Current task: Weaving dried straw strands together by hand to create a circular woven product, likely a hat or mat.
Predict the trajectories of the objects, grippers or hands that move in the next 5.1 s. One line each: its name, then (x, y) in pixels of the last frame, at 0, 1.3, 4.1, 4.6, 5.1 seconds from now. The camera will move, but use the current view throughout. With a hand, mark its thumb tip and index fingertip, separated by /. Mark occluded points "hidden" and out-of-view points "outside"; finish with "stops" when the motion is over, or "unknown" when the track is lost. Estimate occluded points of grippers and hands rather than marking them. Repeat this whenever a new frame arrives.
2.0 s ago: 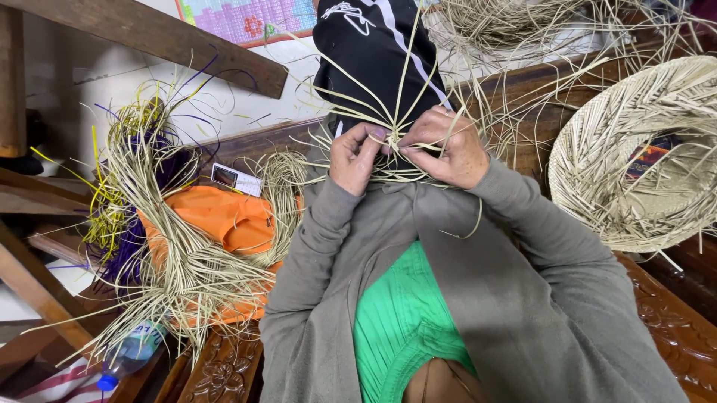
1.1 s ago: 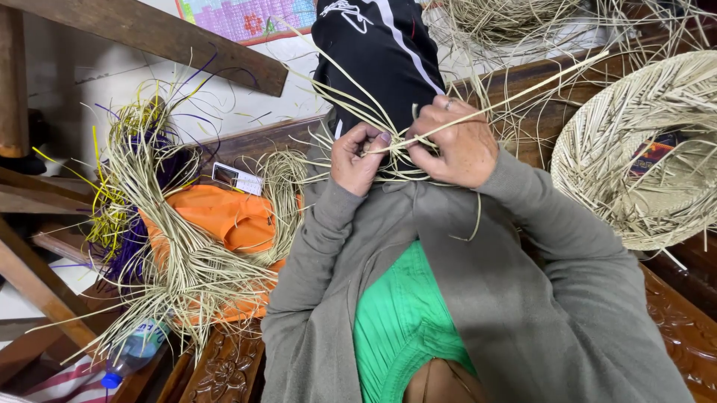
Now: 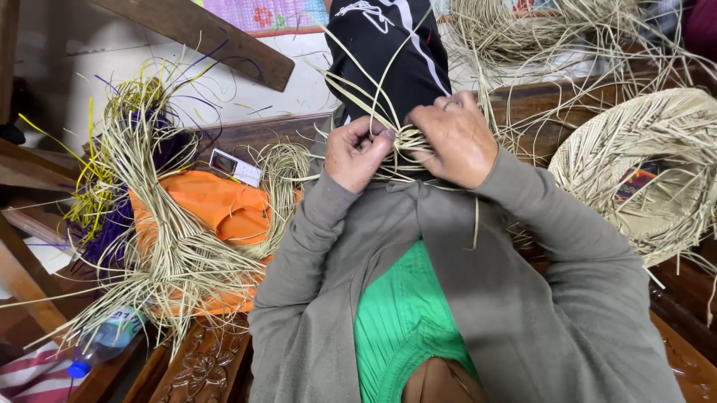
long straw strand: hidden hidden hidden (466, 106) (411, 164)
left hand: (389, 133)/(390, 134) (312, 142)/(283, 79) (476, 176)/(482, 126) (415, 125)/(441, 138) (326, 135)/(357, 142)
right hand: (415, 154)/(415, 124) (422, 160)/(421, 94) (535, 3)/(532, 25) (482, 122)/(460, 103) (485, 156)/(470, 146)

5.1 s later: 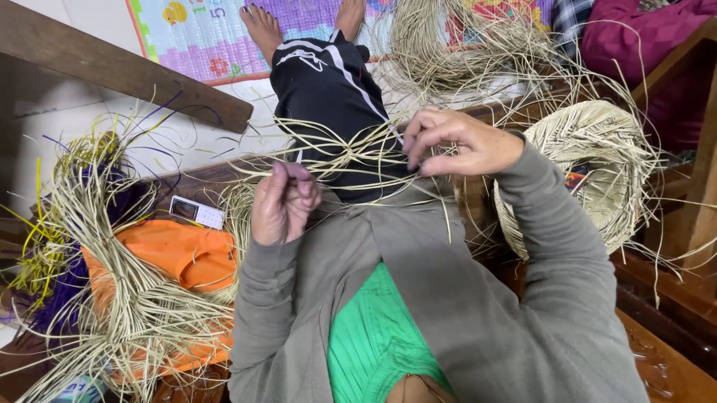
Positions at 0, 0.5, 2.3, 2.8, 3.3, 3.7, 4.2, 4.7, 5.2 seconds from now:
long straw strand: (358, 186) (353, 189) (393, 83) (387, 90) (350, 58) (308, 159) (351, 210) (350, 212) (314, 185)
left hand: (277, 168)/(308, 172) (244, 161)/(272, 155) (270, 147)/(281, 165) (254, 148)/(263, 166) (194, 143)/(196, 144) (342, 227)/(343, 206) (349, 221)/(351, 212) (337, 212)/(336, 219) (291, 188)/(292, 181)
right hand: (421, 171)/(409, 165) (434, 200)/(415, 181) unknown

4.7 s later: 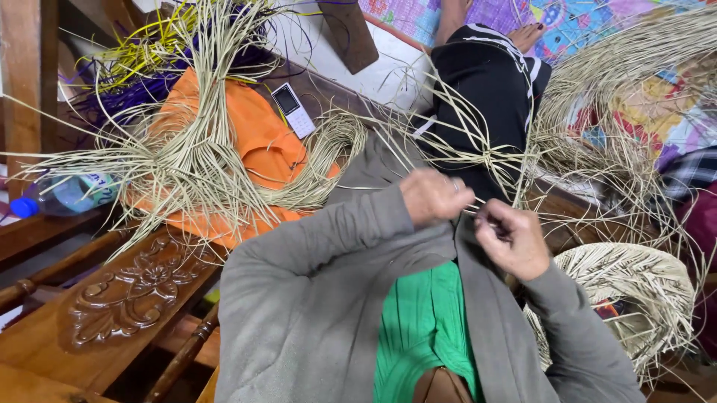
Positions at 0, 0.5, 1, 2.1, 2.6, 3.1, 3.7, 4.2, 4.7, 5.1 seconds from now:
star-shaped straw weaving: (487, 157) (487, 157) (487, 157) (487, 157) (487, 157) (487, 157) (487, 157) (481, 163) (476, 171) (478, 172)
long straw strand: (473, 204) (500, 162) (443, 137) (440, 190) (448, 195) (519, 177) (487, 156) (476, 189) stops
left hand: (470, 196)/(459, 201) (487, 151)/(488, 145) (391, 60)/(399, 59) (408, 125)/(411, 128) (389, 121)/(386, 127) (418, 143)/(418, 122) (471, 153)/(475, 146) (492, 160)/(482, 159) (488, 171)/(477, 172) (485, 170)/(481, 170)
right hand: (478, 225)/(478, 228) (507, 183)/(519, 157) (482, 191)/(474, 190) (478, 252)/(476, 251) (497, 258)/(502, 253) (632, 201)/(636, 190) (530, 166)/(526, 163) (489, 184)/(488, 186) (480, 189)/(481, 191) (483, 191)/(482, 193)

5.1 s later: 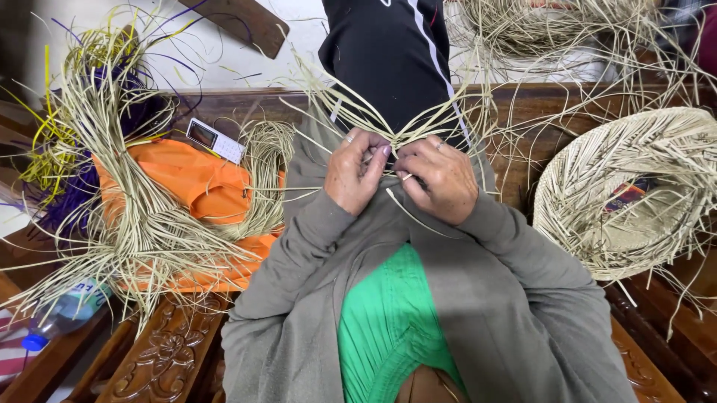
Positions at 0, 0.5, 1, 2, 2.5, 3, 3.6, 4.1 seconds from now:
long straw strand: (387, 176) (333, 186) (380, 185) (437, 90) (342, 165) (337, 201) (334, 230) (313, 180)
right hand: (397, 169)/(399, 170) (401, 170)/(399, 167) (402, 184)/(400, 184) (451, 102)/(448, 93) (432, 135)/(424, 134) (406, 147)/(402, 145) (399, 141)/(396, 137) (397, 145)/(393, 144)

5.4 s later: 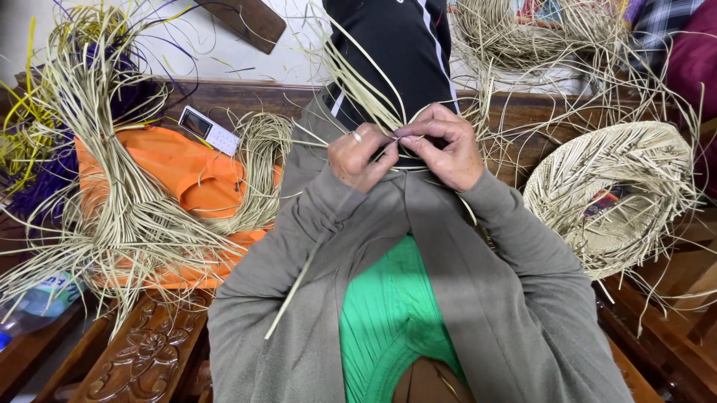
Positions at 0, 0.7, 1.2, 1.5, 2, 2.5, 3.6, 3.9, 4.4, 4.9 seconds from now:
long straw strand: (311, 257) (351, 238) (381, 223) (383, 258) (491, 184) hidden hidden hidden hidden hidden
left hand: (399, 141)/(392, 144) (398, 156)/(393, 149) (397, 158)/(403, 143) (405, 148)/(394, 144) (396, 136)/(387, 143) (399, 137)/(394, 142) (393, 143)/(388, 140) (395, 140)/(393, 137) (394, 141)/(389, 143) (400, 142)/(398, 145)
right hand: (400, 139)/(398, 132) (407, 131)/(402, 128) (418, 150)/(413, 150) (413, 164)/(408, 166) (523, 168)/(519, 167) (454, 144)/(452, 140) (404, 135)/(403, 133) (405, 132)/(406, 130) (420, 127)/(424, 127) (410, 161)/(416, 161)

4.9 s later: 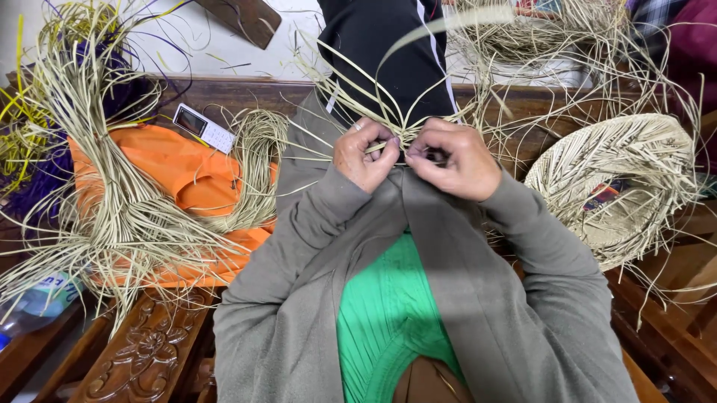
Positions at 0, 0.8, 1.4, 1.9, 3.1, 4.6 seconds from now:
left hand: (398, 139)/(395, 142) (397, 142)/(393, 144) (393, 137)/(395, 139) (402, 144)/(398, 142) (401, 138)/(396, 137) (403, 140)/(405, 130)
right hand: (408, 159)/(414, 158) (401, 136)/(395, 131) (404, 156)/(401, 148) (409, 140)/(401, 137) (408, 143)/(400, 127) (383, 183)/(366, 188)

